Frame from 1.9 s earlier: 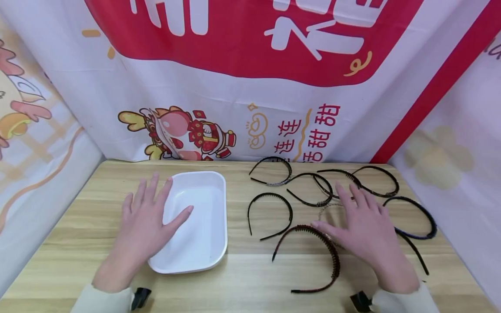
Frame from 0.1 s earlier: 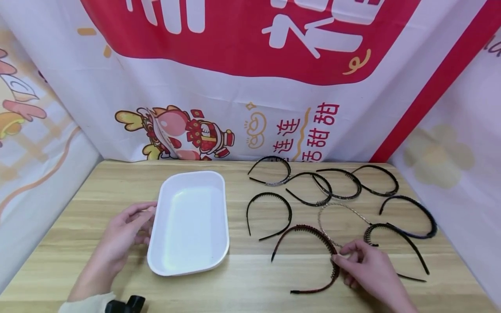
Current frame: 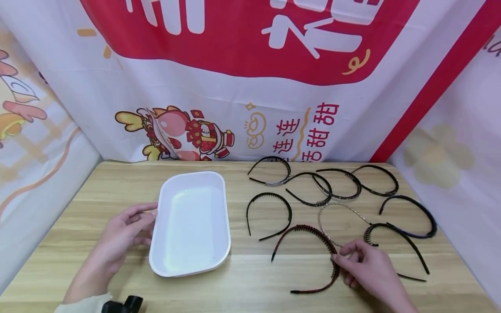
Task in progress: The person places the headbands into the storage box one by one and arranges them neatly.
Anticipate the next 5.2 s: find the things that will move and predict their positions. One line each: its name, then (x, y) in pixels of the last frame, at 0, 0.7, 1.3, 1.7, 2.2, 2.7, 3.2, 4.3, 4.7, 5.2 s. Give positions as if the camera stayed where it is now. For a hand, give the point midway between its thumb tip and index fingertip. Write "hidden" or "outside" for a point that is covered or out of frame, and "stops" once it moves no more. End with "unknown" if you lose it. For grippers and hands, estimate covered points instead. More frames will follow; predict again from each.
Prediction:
dark red toothed headband: (324, 238) (325, 240) (325, 240) (324, 241) (323, 238) (322, 232) (322, 220) (302, 206) (293, 200) (273, 189)
right hand: (332, 255) (330, 257) (328, 258) (328, 259) (327, 255) (328, 250) (326, 241) (308, 227) (300, 221) (281, 212)

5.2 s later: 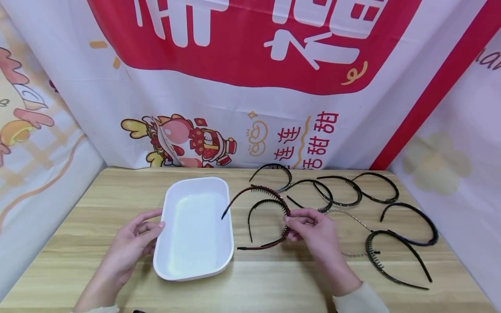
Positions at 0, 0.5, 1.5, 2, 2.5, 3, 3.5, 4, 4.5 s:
dark red toothed headband: (275, 194) (269, 193) (246, 195) (231, 195) (219, 193) (214, 195) (208, 198) (204, 201) (203, 202)
right hand: (283, 216) (277, 216) (256, 215) (243, 213) (231, 209) (223, 206) (215, 207) (211, 208) (209, 208)

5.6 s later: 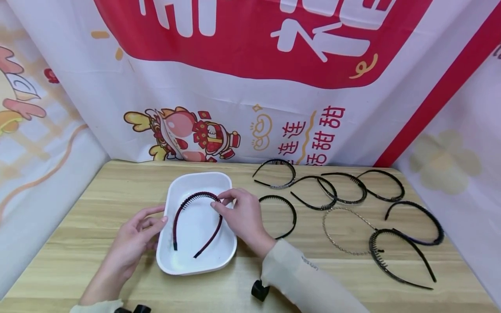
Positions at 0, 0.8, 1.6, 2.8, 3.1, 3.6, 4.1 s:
right hand: (212, 200) (212, 201) (217, 196) (252, 207) (260, 210) (277, 211) (285, 213)

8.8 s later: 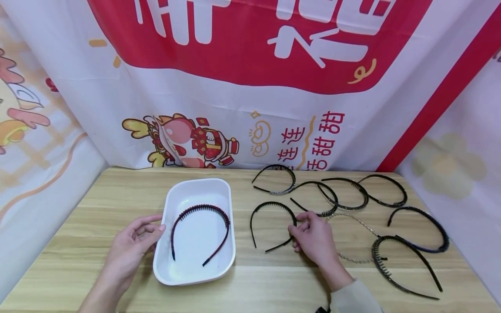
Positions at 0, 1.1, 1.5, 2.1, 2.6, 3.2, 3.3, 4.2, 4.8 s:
thin black toothed headband: (278, 203) (278, 198) (278, 197) (275, 193) (274, 189) (273, 190) (274, 191) (260, 196) (259, 196)
right hand: (288, 223) (288, 219) (289, 219) (288, 216) (286, 212) (288, 213) (289, 217) (275, 219) (274, 220)

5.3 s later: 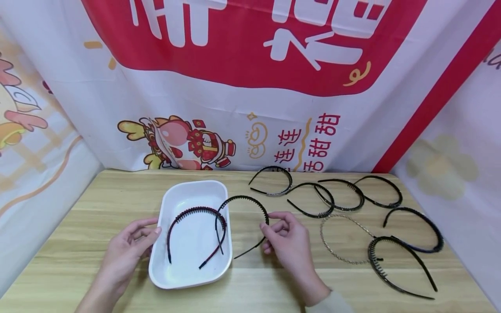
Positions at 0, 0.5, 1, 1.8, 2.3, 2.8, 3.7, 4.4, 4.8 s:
thin black toothed headband: (245, 197) (229, 198) (214, 198) (204, 197) (197, 199) (197, 202) stops
right hand: (261, 220) (245, 216) (226, 212) (215, 208) (211, 210) (209, 211) (211, 212) (214, 215) (215, 216)

